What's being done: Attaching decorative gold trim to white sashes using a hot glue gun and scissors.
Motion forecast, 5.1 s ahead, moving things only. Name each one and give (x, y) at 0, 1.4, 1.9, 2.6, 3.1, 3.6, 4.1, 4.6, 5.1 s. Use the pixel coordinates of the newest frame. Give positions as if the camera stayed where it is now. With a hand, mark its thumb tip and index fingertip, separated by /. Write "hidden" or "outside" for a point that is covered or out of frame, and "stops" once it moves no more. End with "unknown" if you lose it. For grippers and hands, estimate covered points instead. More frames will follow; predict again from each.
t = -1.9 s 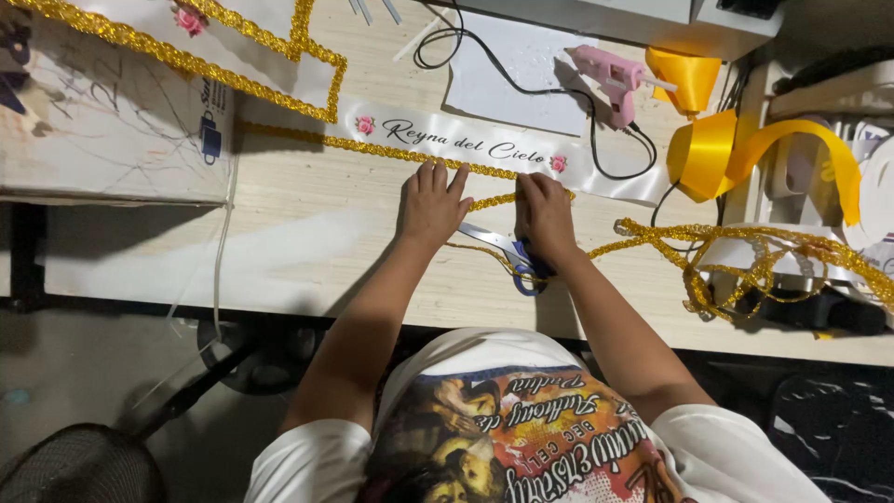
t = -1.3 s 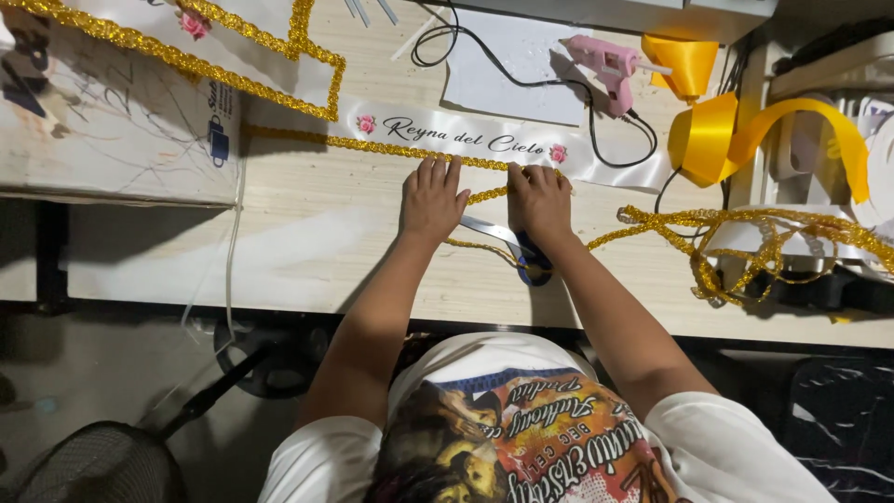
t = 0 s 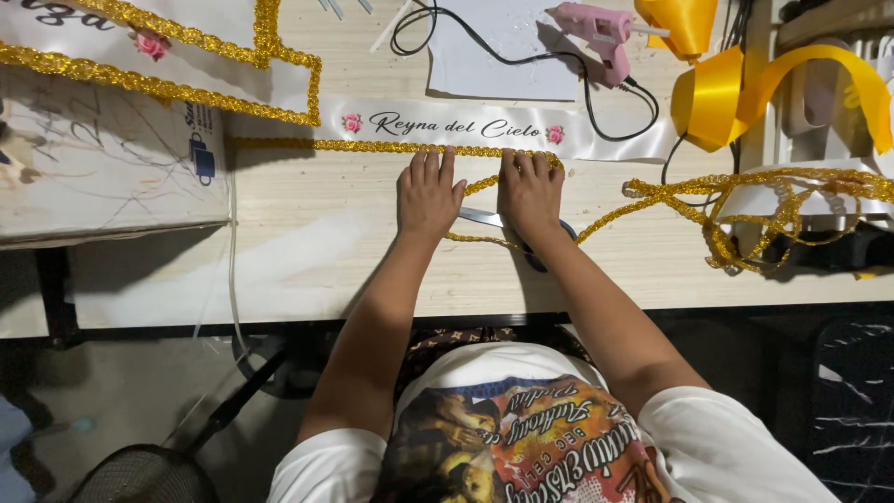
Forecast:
white "Reyna del Cielo" sash: (455, 129) (455, 129) (455, 129) (471, 127) (458, 129) (405, 126) stops
long gold trim strand: (483, 152) (485, 152) (488, 153) (505, 151) (510, 154) (474, 157) (483, 153) (493, 157) (502, 165)
left hand: (464, 182)/(448, 147) (471, 187)/(461, 148) (474, 186)/(463, 147) (321, 148)/(277, 154) (287, 150)/(261, 145) (220, 156)/(184, 148) (399, 172)/(399, 150) (454, 164)/(461, 148) (446, 158)/(451, 153)
right hand: (506, 178)/(509, 150) (510, 178)/(510, 147) (508, 180)/(504, 152) (543, 172)/(540, 151) (571, 180)/(567, 160) (538, 174)/(528, 162) (510, 157)/(515, 155) (526, 162)/(529, 151) (560, 177)/(556, 163)

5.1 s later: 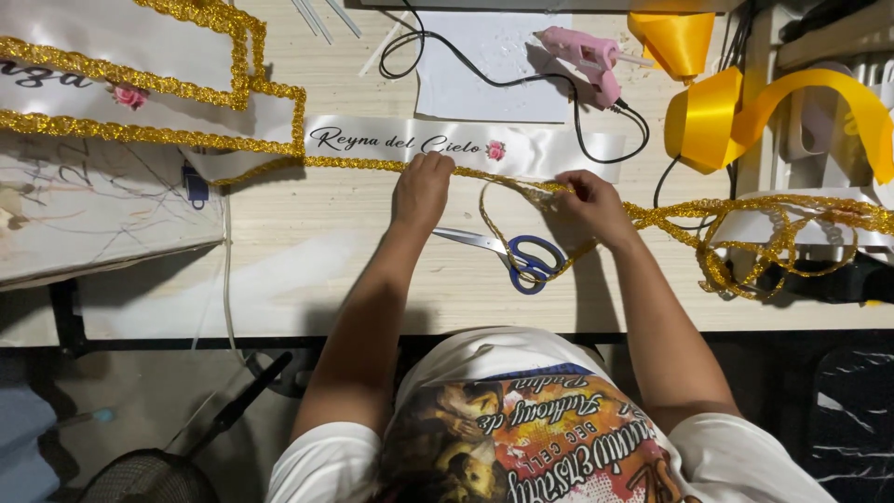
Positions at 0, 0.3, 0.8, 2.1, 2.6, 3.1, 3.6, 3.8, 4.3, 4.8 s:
long gold trim strand: (500, 180) (504, 180) (505, 169) (479, 177) (461, 166) stops
left hand: (444, 175)/(448, 169) (439, 172)/(448, 166) (445, 171)/(448, 161) (470, 187)/(464, 187) (435, 167)/(442, 164) (466, 165)/(443, 177) (446, 179)/(464, 162) (464, 179)/(463, 171) (464, 178)/(454, 175) (464, 175)/(459, 167)
right hand: (560, 192)/(556, 177) (598, 216)/(597, 208) (557, 204)/(548, 202) (535, 205)/(537, 191) (532, 190)/(535, 168) (528, 184)/(529, 176) (579, 218)/(582, 216) (604, 182)/(617, 172) (584, 77)/(593, 61) (596, 67)/(595, 47)

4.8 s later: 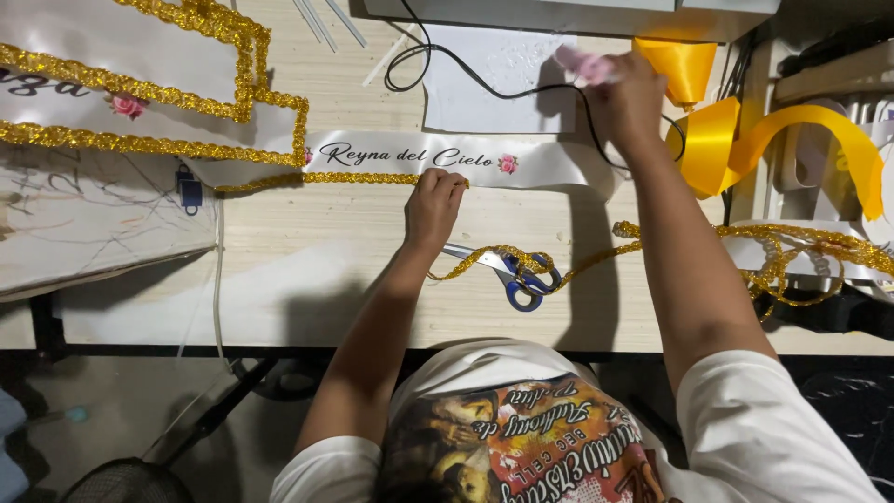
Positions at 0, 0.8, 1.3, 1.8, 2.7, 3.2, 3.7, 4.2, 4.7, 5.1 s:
pink hot glue gun: (587, 66) (511, 159) (509, 158) (492, 155) (498, 154) (528, 156) (548, 158) (579, 153) (589, 52) (575, 57)
left hand: (463, 187)/(459, 179) (458, 185)/(455, 175) (442, 175)/(444, 166) (440, 179)/(446, 168) (441, 180)/(448, 171) (441, 178)/(447, 171) (440, 179)/(447, 172) (441, 179)/(447, 173) (446, 188)/(452, 180) (452, 189)/(446, 171)
right hand: (596, 86)/(596, 67) (524, 182)/(519, 165) (522, 177)/(516, 161) (503, 170)/(506, 155) (511, 170)/(514, 156) (539, 174)/(541, 160) (558, 176)/(561, 166) (595, 175)/(602, 160) (592, 80)/(593, 68) (578, 86)/(580, 71)

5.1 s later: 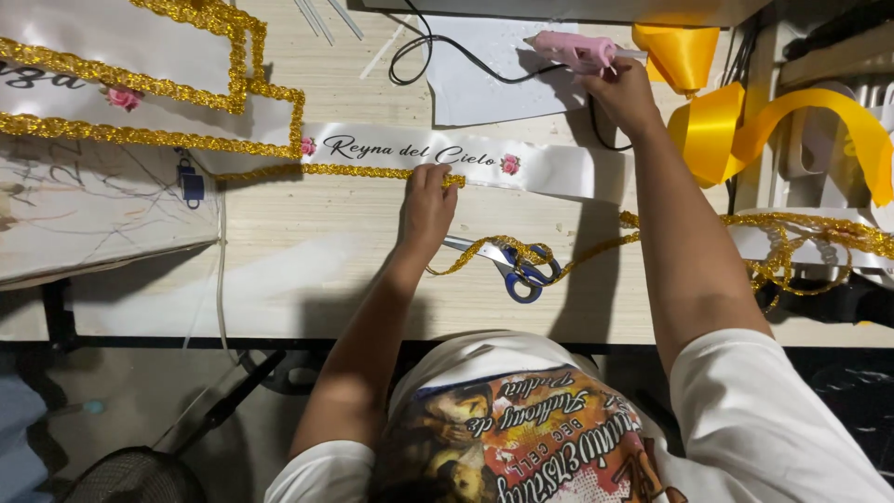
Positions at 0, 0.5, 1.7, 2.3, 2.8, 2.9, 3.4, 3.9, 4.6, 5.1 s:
long gold trim strand: (457, 182) (455, 181) (490, 195) (500, 192) (500, 189) (501, 187) (499, 185) stops
left hand: (454, 186)/(448, 168) (455, 193)/(444, 176) (450, 201)/(462, 184) (449, 203)/(462, 186) (451, 201)/(463, 182) (452, 205)/(476, 180) stops
right hand: (581, 80)/(583, 65) (508, 198)/(495, 188) (518, 210)/(521, 211) (544, 194)/(550, 196) (542, 193)/(556, 195) (541, 192)/(555, 194) (541, 188)/(554, 189) (539, 198)/(547, 182) (507, 215)/(504, 185) (513, 214)/(509, 185)

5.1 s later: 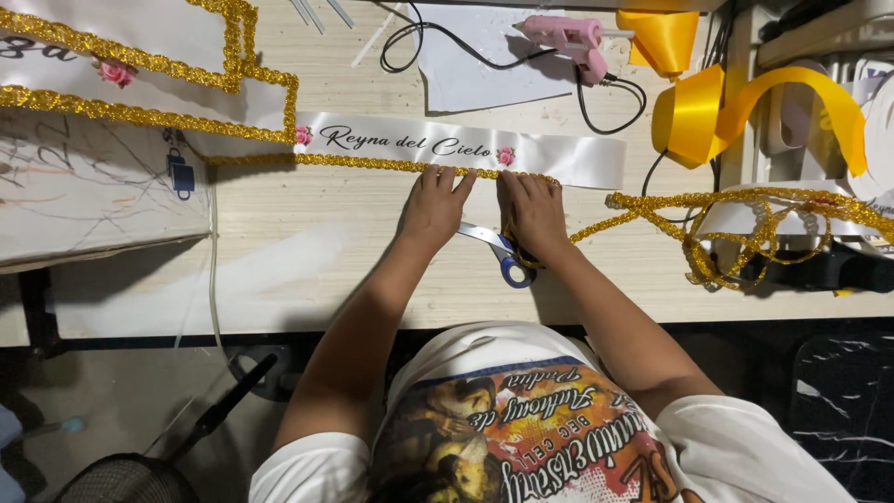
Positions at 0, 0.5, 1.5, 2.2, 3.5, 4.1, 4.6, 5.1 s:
left hand: (452, 197)/(472, 170) (453, 199)/(470, 171) (468, 196)/(479, 171) (474, 197)/(498, 174) (485, 209)/(498, 175) (484, 208)/(478, 167) (487, 202)/(474, 166) (473, 192)/(470, 162)
right hand: (510, 201)/(505, 171) (514, 206)/(510, 179) (526, 203)/(525, 177) (532, 202)/(528, 176) (531, 201)/(528, 174) (535, 208)/(530, 171) (538, 194)/(532, 166) (570, 162)/(570, 154)

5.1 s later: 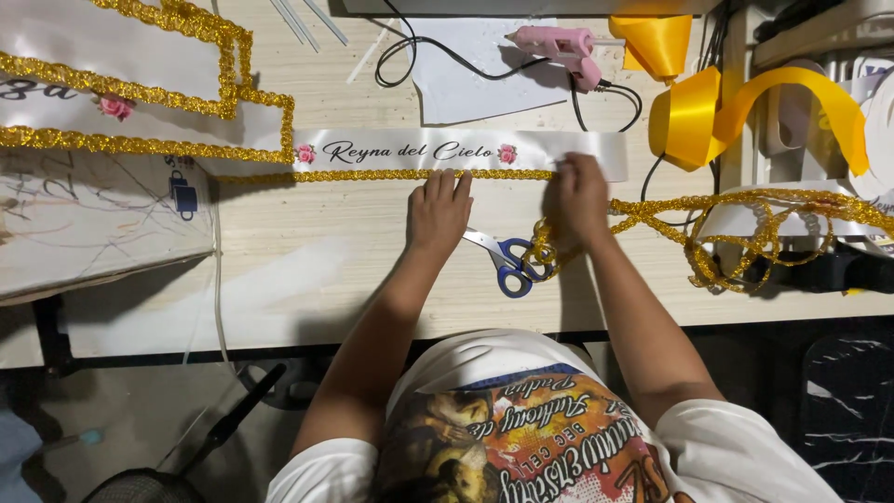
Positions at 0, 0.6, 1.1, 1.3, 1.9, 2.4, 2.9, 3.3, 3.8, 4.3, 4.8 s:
white "Reyna del Cielo" sash: (409, 151) (409, 151) (409, 151) (409, 151) (466, 153) (473, 170) (472, 170) (451, 156) (460, 158) stops
long gold trim strand: (499, 175) (497, 176) (497, 177) (496, 177) (503, 164) (502, 159) (501, 155) (503, 149) (508, 151) (504, 154) (503, 158)
left hand: (470, 201)/(465, 172) (465, 201)/(465, 174) (464, 200)/(465, 176) (460, 194)/(464, 173) (461, 168)/(456, 163) (464, 164)/(463, 160) (461, 164)/(461, 167) (418, 124)/(416, 127) (500, 165)/(496, 159) (497, 167)/(490, 167) (500, 163)/(496, 161)
right hand: (565, 169)/(565, 161) (515, 204)/(515, 190) (525, 210)/(517, 187) (526, 207)/(519, 184) (538, 164)/(543, 157) (533, 164)/(534, 152) (532, 161)/(541, 154) (531, 157)/(529, 151) (523, 157)/(519, 153) (515, 161)/(513, 157) (509, 163)/(509, 161)

